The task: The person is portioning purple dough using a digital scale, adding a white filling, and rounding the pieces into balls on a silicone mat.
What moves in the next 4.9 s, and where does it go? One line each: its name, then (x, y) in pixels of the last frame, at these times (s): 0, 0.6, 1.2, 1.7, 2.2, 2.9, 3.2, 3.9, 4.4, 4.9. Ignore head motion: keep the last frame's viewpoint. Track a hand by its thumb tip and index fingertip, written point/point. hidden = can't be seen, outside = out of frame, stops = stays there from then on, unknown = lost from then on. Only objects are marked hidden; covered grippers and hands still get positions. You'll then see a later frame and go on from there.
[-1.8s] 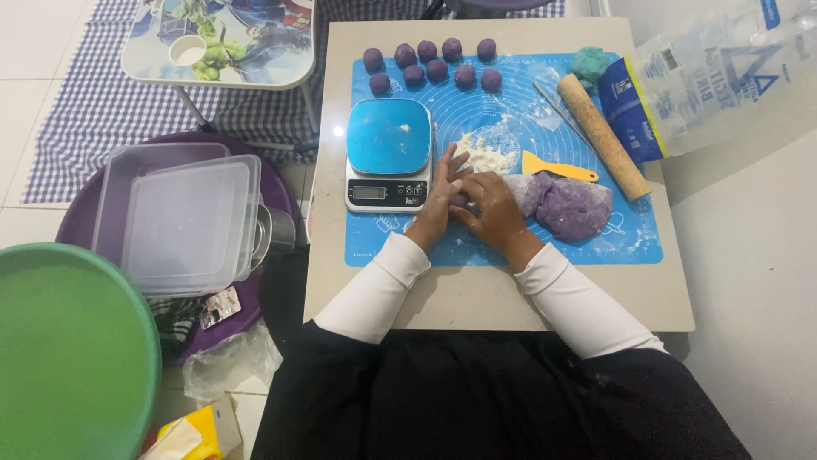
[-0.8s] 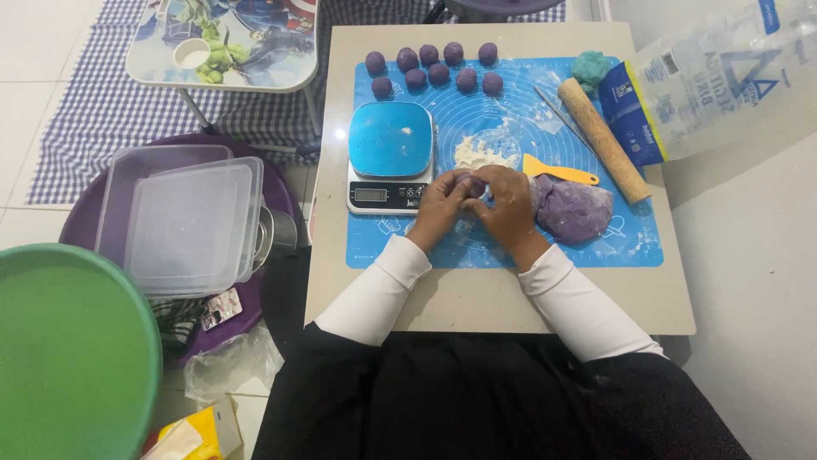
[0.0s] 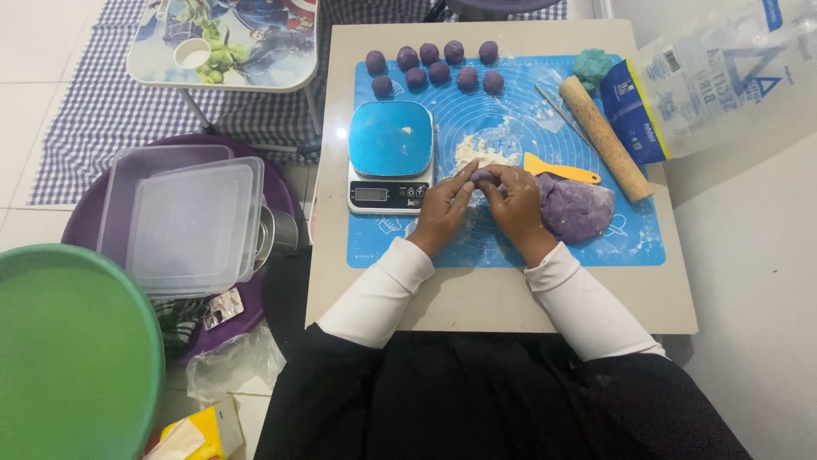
small purple dough ball: (483, 179) (483, 178) (460, 178) (470, 181) (461, 183) (478, 187) (464, 182) (494, 157) (495, 165) (492, 165)
left hand: (466, 184)/(477, 158) (480, 187)/(480, 164) (466, 180)/(470, 164) (466, 181)/(480, 168) (461, 183)/(470, 168) (477, 187)/(483, 157) (461, 178)/(472, 168) (479, 194)/(461, 151) (483, 196)/(471, 157) (479, 192)/(471, 155)
right hand: (479, 179)/(480, 172) (484, 176)/(501, 161) (468, 188)/(463, 165) (464, 192)/(477, 157) (460, 196)/(467, 161) (481, 179)/(481, 174) (470, 189)/(468, 168) (491, 163)/(499, 148) (483, 176)/(481, 162) (487, 165)/(488, 152)

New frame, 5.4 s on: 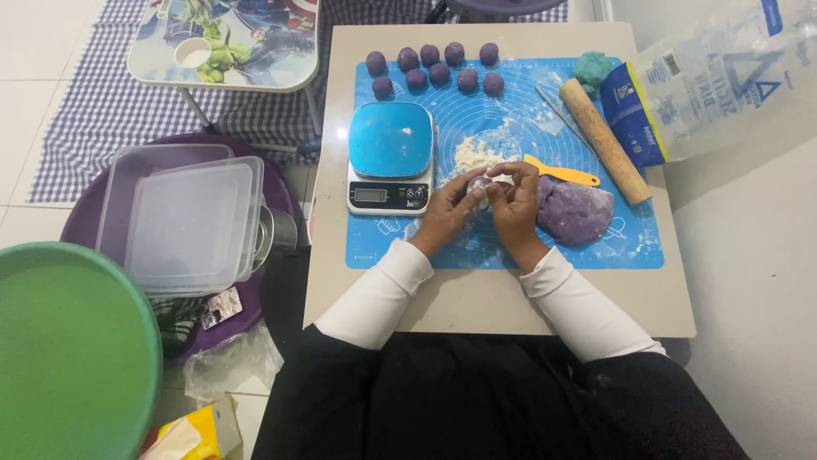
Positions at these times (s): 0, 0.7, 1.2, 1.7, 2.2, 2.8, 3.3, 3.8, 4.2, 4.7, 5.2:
small purple dough ball: (481, 187) (470, 183) (474, 184) (471, 184) (477, 184) (461, 182) (484, 187) (475, 183) (476, 186) (479, 186) (483, 185)
left hand: (479, 187)/(485, 167) (471, 189)/(478, 171) (473, 184)/(477, 165) (469, 186)/(477, 174) (489, 203)/(484, 162) (452, 189)/(467, 170) (489, 198)/(489, 162) (474, 189)/(479, 178) (469, 188)/(479, 172) (475, 192)/(478, 164) (476, 192)/(489, 167)
right hand: (496, 182)/(506, 166) (473, 191)/(475, 160) (478, 192)/(477, 162) (477, 183)/(470, 161) (486, 179)/(484, 151) (460, 203)/(466, 161) (484, 186)/(483, 175) (495, 181)/(476, 175) (476, 187)/(480, 172) (486, 178)/(481, 177) (477, 184)/(479, 172)

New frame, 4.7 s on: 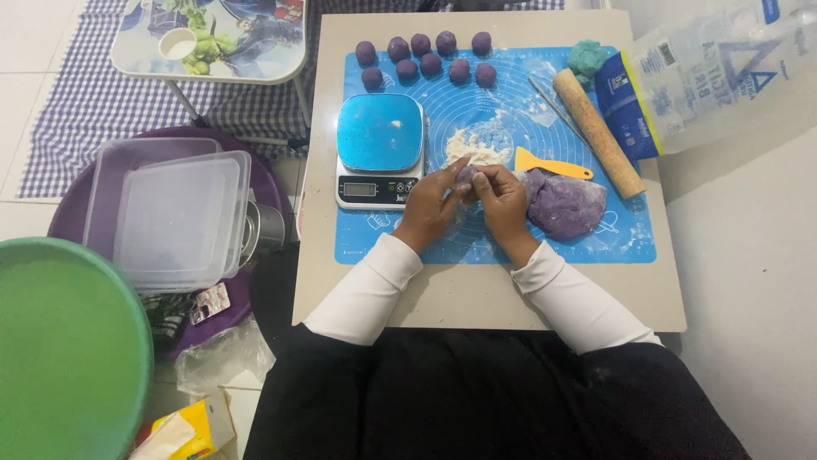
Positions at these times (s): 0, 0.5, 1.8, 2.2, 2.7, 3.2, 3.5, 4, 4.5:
small purple dough ball: (468, 180) (473, 180) (466, 185) (450, 176) (472, 195) (461, 186) (459, 186) (465, 192) hidden
left hand: (464, 186)/(468, 157) (465, 187)/(479, 161) (468, 192)/(474, 162) (440, 174)/(455, 152) (479, 209)/(479, 162) (454, 178)/(471, 170) (443, 172)/(468, 176) (451, 174)/(460, 194) (467, 189)/(483, 176)
right hand: (475, 172)/(471, 171) (467, 178)/(469, 165) (467, 184)/(474, 174) (454, 193)/(454, 162) (464, 193)/(476, 180) (472, 182)/(468, 182) (460, 190)/(476, 173) (452, 195)/(460, 179) (473, 189)/(478, 156)

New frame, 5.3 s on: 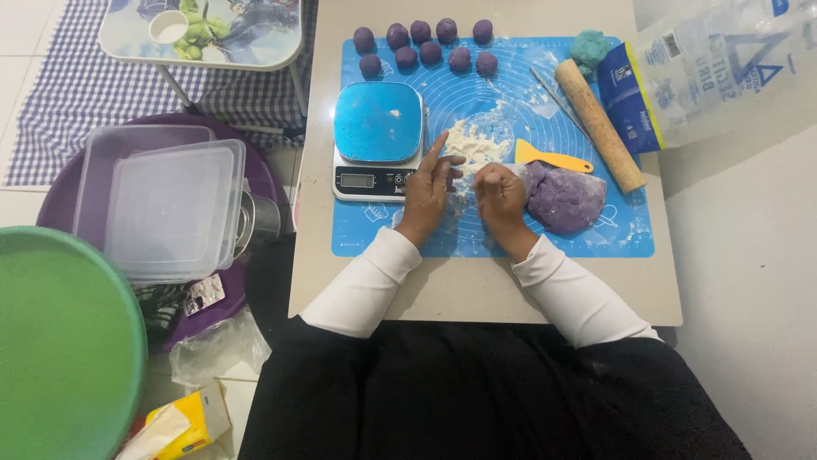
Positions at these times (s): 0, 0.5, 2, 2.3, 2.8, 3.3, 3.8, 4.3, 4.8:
small purple dough ball: hidden (443, 170) (454, 166) (459, 169) (460, 166) (472, 169) (451, 169) (474, 168) (445, 163)
left hand: (442, 164)/(444, 133) (442, 165)/(459, 166) (454, 168)/(463, 157) (454, 172)/(469, 152) (456, 172)/(461, 151) (461, 183)/(468, 152) (447, 170)/(454, 157) (464, 185)/(464, 154) (444, 162)/(452, 143)
right hand: (494, 171)/(471, 185) (469, 223)/(464, 191) (455, 180)/(482, 137) (459, 176)/(469, 139) (464, 171)/(458, 136) (469, 173)/(469, 146) (464, 176)/(459, 146) (479, 165)/(479, 144) (449, 186)/(449, 147)

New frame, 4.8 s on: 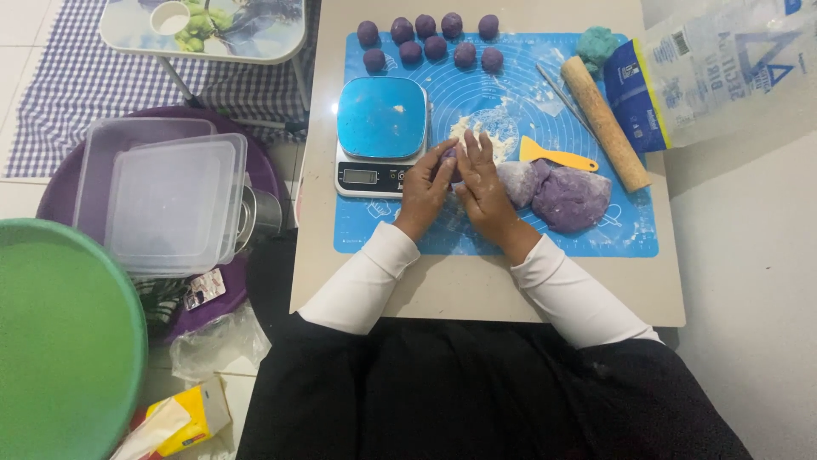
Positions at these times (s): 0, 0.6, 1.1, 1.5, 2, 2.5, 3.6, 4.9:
small purple dough ball: (449, 160) (445, 166) (442, 170) (453, 184) (453, 186) (443, 176) (449, 186) hidden
left hand: (449, 159)/(457, 140) (464, 165)/(480, 161) (432, 151)/(451, 161) (450, 159)/(466, 173) (454, 164)/(468, 147) (462, 168)/(467, 156) (445, 171)/(448, 141) (432, 201)/(471, 152)
right hand: (453, 183)/(454, 144) (454, 193)/(461, 140) (470, 191)/(486, 129) (468, 186)/(480, 129) (468, 184)/(478, 131) (464, 173)/(474, 131) (459, 181)/(468, 137) (458, 211)/(452, 151)

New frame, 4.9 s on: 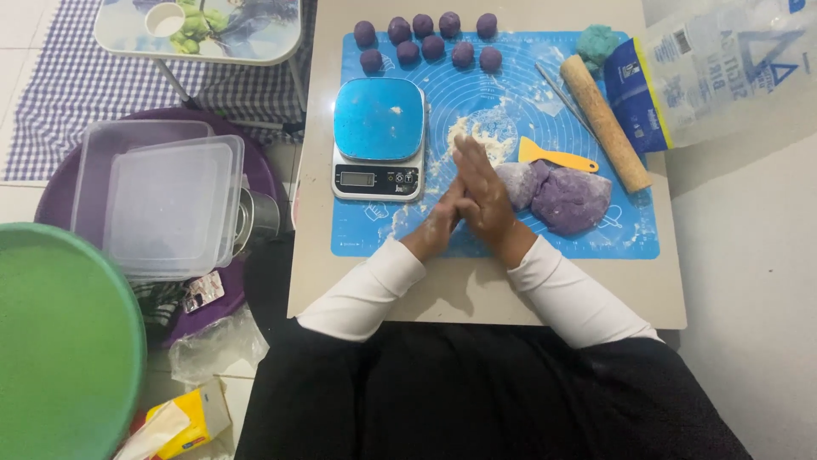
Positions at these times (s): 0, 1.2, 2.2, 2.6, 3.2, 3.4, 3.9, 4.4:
small purple dough ball: hidden (533, 53) (516, 28) stops
left hand: (428, 203)/(467, 153) (451, 165)/(460, 149) (468, 181)/(467, 150) (468, 182)/(465, 149) (475, 189)/(472, 151) (487, 212)/(488, 169) (480, 203)/(480, 167) (478, 191)/(471, 194)
right hand: (453, 214)/(447, 154) (519, 62)/(527, 35) (479, 159)/(475, 136) (463, 190)/(464, 169) (507, 155)/(505, 135) (559, 161)/(560, 144) (561, 161)/(556, 146) (556, 153)/(561, 140)

